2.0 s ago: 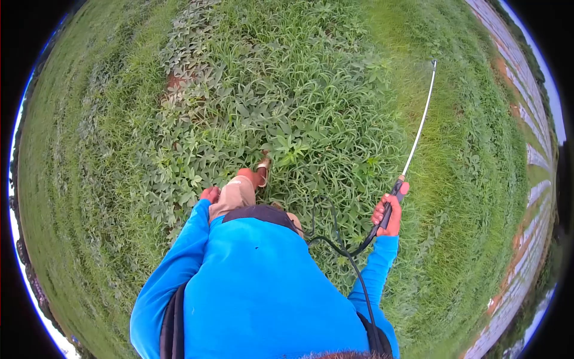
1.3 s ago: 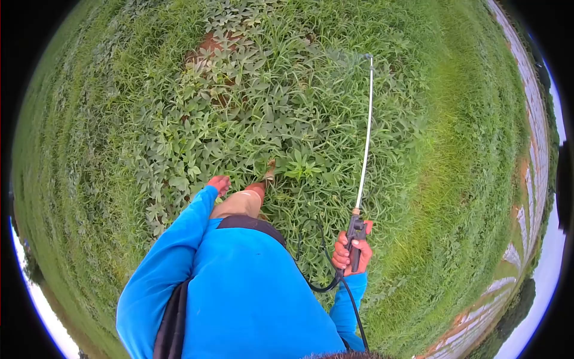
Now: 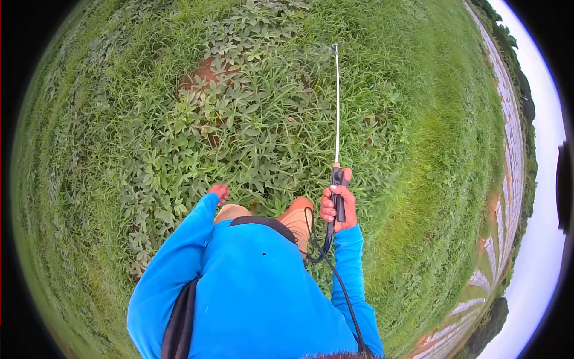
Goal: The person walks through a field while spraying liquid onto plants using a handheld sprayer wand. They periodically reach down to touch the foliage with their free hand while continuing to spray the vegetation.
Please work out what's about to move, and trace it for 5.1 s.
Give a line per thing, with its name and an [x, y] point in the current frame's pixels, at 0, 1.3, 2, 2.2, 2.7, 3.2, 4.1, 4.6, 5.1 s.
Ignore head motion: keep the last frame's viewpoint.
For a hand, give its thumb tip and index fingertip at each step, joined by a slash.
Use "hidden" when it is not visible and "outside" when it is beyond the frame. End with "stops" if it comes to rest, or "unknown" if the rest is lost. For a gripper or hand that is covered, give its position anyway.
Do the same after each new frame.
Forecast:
sprayer wand with black handle: [337, 149] [390, 67] outside outside [366, 18] [430, 72] [411, 14] outside outside
left hand: [227, 185]/[228, 193] [276, 75]/[275, 84] [252, 82]/[253, 92] [262, 65]/[263, 74] [268, 70]/[272, 79] unknown
right hand: [334, 188]/[332, 195] [396, 91]/[392, 93] [346, 10]/[346, 13] [344, 0]/[344, 4] [377, 41]/[378, 47] [426, 85]/[423, 87] [415, 25]/[411, 26] outside outside

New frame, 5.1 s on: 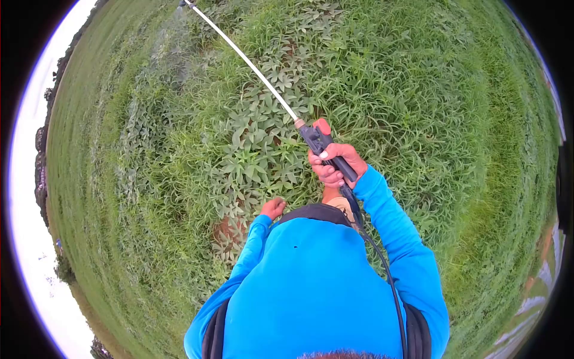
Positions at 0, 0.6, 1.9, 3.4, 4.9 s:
sprayer wand with black handle: [286, 107] [415, 122] [458, 84] outside [460, 0]
left hand: [285, 204]/[282, 203] [290, 154]/[293, 159] [296, 121]/[295, 124] [341, 46]/[342, 51] outside/[365, 2]
right hand: [325, 156]/[324, 162] [419, 168]/[418, 174] [459, 114]/[455, 118] outside [461, 6]/[460, 7]

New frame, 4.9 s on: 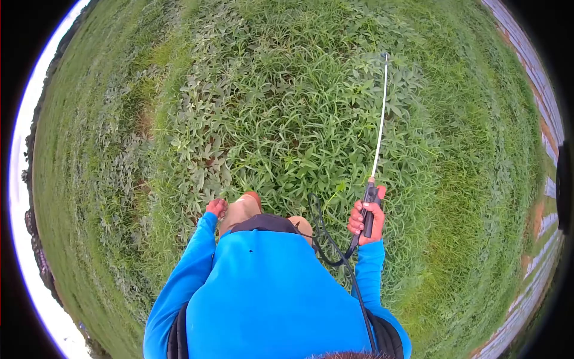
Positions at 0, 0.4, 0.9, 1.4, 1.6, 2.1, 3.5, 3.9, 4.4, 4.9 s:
sprayer wand with black handle: [376, 161] [293, 147] [223, 124] [276, 63] [315, 45] [387, 10] outside outside outside outside
left hand: [222, 199]/[225, 204] [213, 207]/[215, 207] [218, 207]/[218, 207] [236, 165]/[239, 170] [242, 130]/[245, 136] [236, 93]/[239, 97] [234, 86]/[238, 91] [225, 46]/[229, 49] [236, 65]/[239, 71] outside/[248, 2]
right hand: [367, 204]/[363, 209] [313, 193]/[312, 199] [265, 163]/[266, 167] [290, 105]/[294, 109] [324, 79]/[324, 84] [384, 30]/[384, 36] outside outside outside outside

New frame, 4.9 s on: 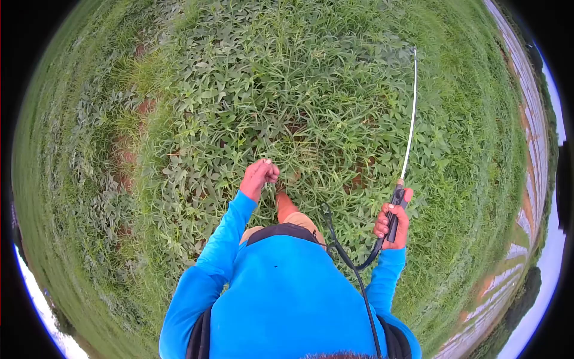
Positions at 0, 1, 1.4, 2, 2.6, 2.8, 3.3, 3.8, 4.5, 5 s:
sprayer wand with black handle: [405, 163] [424, 103] [349, 28] outside outside outside [431, 1] outside outside outside
left hand: [269, 163]/[273, 170] [474, 158]/[489, 157] [281, 91]/[278, 100] [264, 69]/[267, 76] [270, 50]/[271, 56] [272, 46]/[274, 52] [279, 45]/[281, 50] [294, 3]/[294, 8] outside/[281, 1] outside
right hand: [393, 206]/[389, 212] [420, 138]/[413, 142] [371, 66]/[368, 71] outside outside outside [431, 13]/[430, 18] [424, 0]/[422, 3] outside outside

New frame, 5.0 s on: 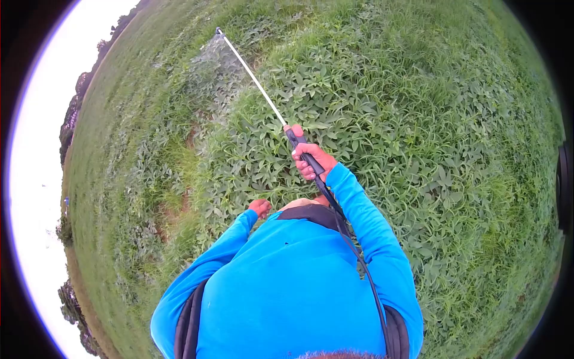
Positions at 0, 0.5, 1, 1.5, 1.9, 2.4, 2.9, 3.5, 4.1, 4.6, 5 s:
sprayer wand with black handle: [278, 115] [343, 118] [440, 201] [491, 240] [495, 144] [428, 61] [361, 18] outside [420, 24] [468, 49] [499, 73]
left hand: [269, 202]/[270, 207] [286, 190]/[286, 194] [292, 202]/[289, 203] [299, 192]/[297, 196] [314, 154]/[315, 159] [324, 113]/[324, 119] [322, 119]/[322, 125] [330, 82]/[330, 88] [335, 92]/[334, 98] [333, 93]/[331, 99] [350, 82]/[347, 87]
right hand: [297, 152]/[302, 158] [347, 163]/[352, 169] [415, 239]/[411, 244] [466, 253]/[459, 257] [484, 167]/[477, 169] [437, 86]/[431, 90] [384, 34]/[381, 40] [368, 3]/[367, 7] [420, 34]/[415, 37] [467, 65]/[473, 70] [484, 72]/[483, 78]

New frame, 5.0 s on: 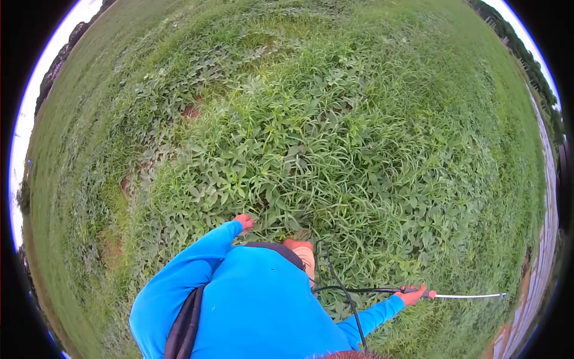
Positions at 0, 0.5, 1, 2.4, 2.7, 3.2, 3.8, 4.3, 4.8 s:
sprayer wand with black handle: [444, 296] [447, 219] [403, 144] [462, 108] [490, 143] [508, 167] [491, 123] [466, 83] [457, 45]
left hand: [254, 222]/[251, 224] [290, 178]/[289, 183] [288, 190]/[284, 189] [365, 123]/[362, 128] [356, 123]/[354, 127] [364, 118]/[360, 122] [411, 80]/[409, 83] [400, 77]/[398, 80] [395, 76]/[391, 80]
right hand: [425, 285]/[420, 287] [427, 233]/[422, 236] [400, 188]/[395, 191] [463, 130]/[459, 132] [482, 156]/[479, 156] [495, 165]/[492, 167] [486, 126]/[484, 126] [470, 96]/[469, 96] [466, 65]/[466, 68]

